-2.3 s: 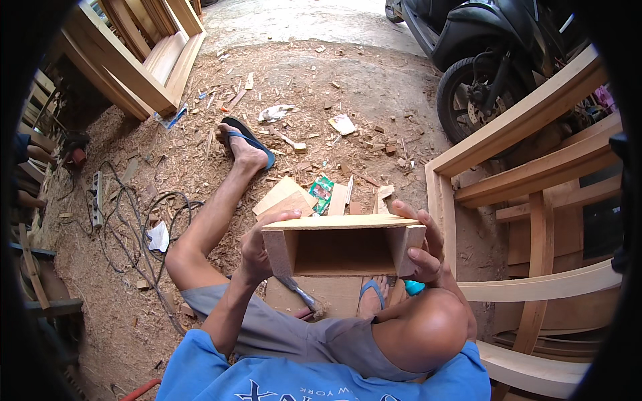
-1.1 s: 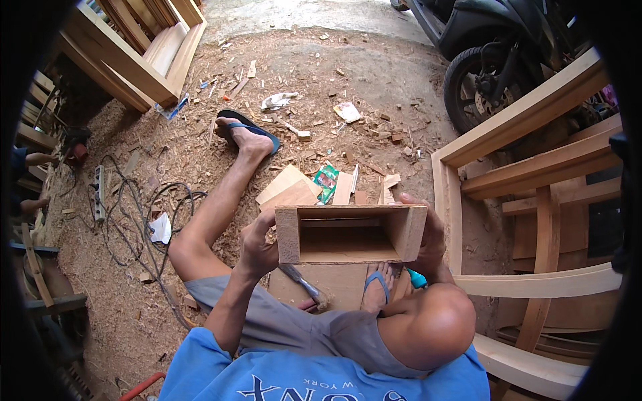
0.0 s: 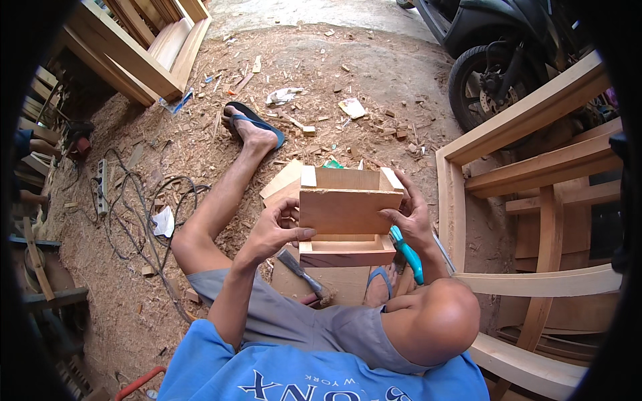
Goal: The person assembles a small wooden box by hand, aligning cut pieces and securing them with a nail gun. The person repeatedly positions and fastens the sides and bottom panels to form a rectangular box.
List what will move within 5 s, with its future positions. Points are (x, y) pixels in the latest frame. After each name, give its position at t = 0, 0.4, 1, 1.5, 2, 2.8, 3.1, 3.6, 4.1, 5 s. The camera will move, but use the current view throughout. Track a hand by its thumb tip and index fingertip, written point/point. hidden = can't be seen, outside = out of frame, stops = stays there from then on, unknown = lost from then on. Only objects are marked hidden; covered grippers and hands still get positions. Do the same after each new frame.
small wooden box: (347, 216) (349, 218) (350, 223) (348, 239) (356, 252) (321, 213) (333, 190) (357, 180) (357, 187) (345, 178)
teal nail gun: (409, 252) (409, 252) (409, 252) (409, 252) (409, 252) (417, 243) (454, 229) (417, 213) (433, 215) (429, 229)
left hand: (311, 232)/(308, 205) (299, 223)/(306, 208) (299, 227)/(314, 213) (288, 202)/(325, 186) (350, 252)/(331, 190) (316, 213)/(284, 182) (332, 189)/(289, 162) (363, 191)/(314, 154) (362, 200)/(313, 163) (346, 180)/(296, 157)
right hand: (379, 213)/(395, 172) (380, 208)/(391, 176) (384, 204)/(396, 171) (373, 223)/(378, 168) (365, 242)/(357, 182) (408, 255)/(415, 250) (442, 246)/(441, 246) (406, 241)/(408, 232) (422, 244)/(423, 239) (416, 256)/(420, 252)

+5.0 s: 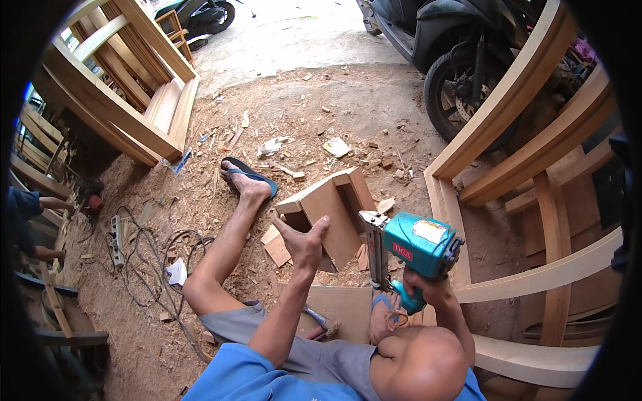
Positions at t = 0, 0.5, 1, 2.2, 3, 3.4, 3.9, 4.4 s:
small wooden box: (326, 216) (321, 199) (321, 201) (319, 202) (344, 224) (353, 227) (301, 207) (296, 207)
teal nail gun: (412, 249) (384, 266) (394, 264) (392, 268) (407, 241) (438, 253) (449, 260) (409, 248)
left hand: (326, 217)/(281, 203) (313, 197)/(269, 181) (313, 199)/(266, 184) (312, 202)/(269, 185) (351, 233)/(302, 202) (354, 235)/(306, 205) (311, 228)/(255, 208) (302, 232)/(240, 220)
right hand: (403, 277)/(407, 273) (386, 294)/(382, 276) (394, 290)/(392, 274) (391, 294)/(388, 273) (404, 269)/(407, 270) (422, 282)/(423, 274) (436, 279)/(442, 274) (399, 261)/(412, 248)

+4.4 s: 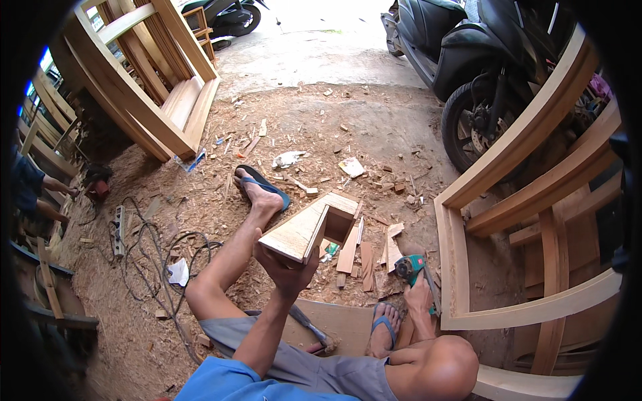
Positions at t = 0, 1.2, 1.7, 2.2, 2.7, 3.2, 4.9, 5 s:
small wooden box: (313, 227) (390, 246) (346, 278) (321, 257) (348, 265) (354, 255) (367, 237) (368, 238)
teal nail gun: (414, 274) (405, 310) stops
left hand: (315, 251)/(257, 233) (359, 240)/(358, 215) (334, 254)/(361, 250) (286, 254)/(307, 231) (301, 239)/(331, 240) (321, 252)/(330, 247) (369, 266)/(344, 267) (372, 267)/(345, 265)
right hand: (402, 285)/(415, 273) (412, 233)/(407, 227) (375, 255)/(373, 248) (348, 300)/(363, 247) (380, 281)/(388, 241) (388, 264)/(401, 237) (415, 249)/(388, 247) (417, 249)/(390, 245)

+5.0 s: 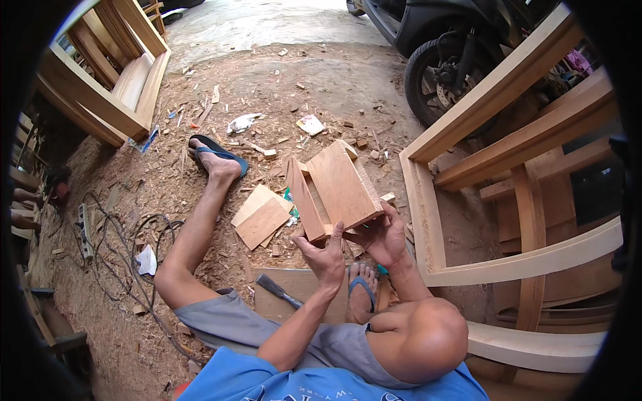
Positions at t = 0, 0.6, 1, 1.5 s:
small wooden box: (334, 192) (357, 172) (350, 173) (341, 171)
left hand: (341, 224)/(312, 224) (321, 217)/(315, 187) (315, 179)/(323, 171) (304, 177)/(309, 164)
right hand: (387, 201)/(358, 199) (404, 199)/(374, 185) (395, 200)/(364, 187) (380, 205)/(354, 195)

